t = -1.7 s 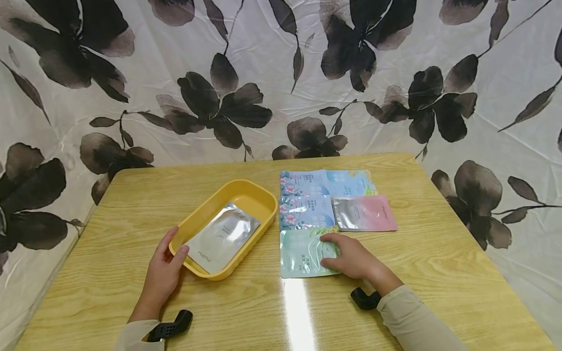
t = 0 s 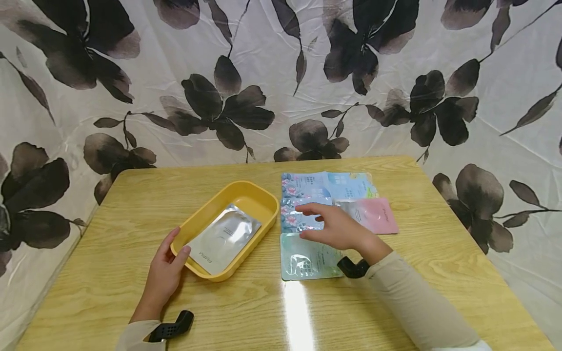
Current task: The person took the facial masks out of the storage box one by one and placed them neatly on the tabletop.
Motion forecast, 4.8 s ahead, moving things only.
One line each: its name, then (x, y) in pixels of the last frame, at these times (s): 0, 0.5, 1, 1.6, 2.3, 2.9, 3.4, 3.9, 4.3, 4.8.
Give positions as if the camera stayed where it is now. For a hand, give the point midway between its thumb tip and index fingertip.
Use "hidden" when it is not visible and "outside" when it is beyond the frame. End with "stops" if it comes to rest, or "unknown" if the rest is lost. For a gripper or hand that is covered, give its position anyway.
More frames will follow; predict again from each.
silver-white facial mask packet: (224, 239) (224, 239) (224, 239) (221, 242) (220, 239) (217, 240) (222, 230) (233, 223) (252, 219) (292, 217)
right hand: (289, 221) (241, 210) (225, 219) (226, 221) (221, 219) (213, 227) (225, 218) (239, 211) (260, 208) (300, 211)

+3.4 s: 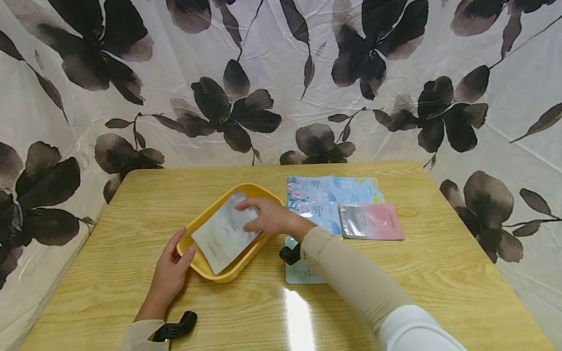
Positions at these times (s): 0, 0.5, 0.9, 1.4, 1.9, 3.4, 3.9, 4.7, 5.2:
silver-white facial mask packet: (228, 231) (239, 225) (258, 221) (298, 220) (347, 230) (381, 255) stops
right hand: (231, 219) (245, 213) (266, 210) (306, 214) (354, 228) (387, 249) (386, 249) (390, 246) (391, 245)

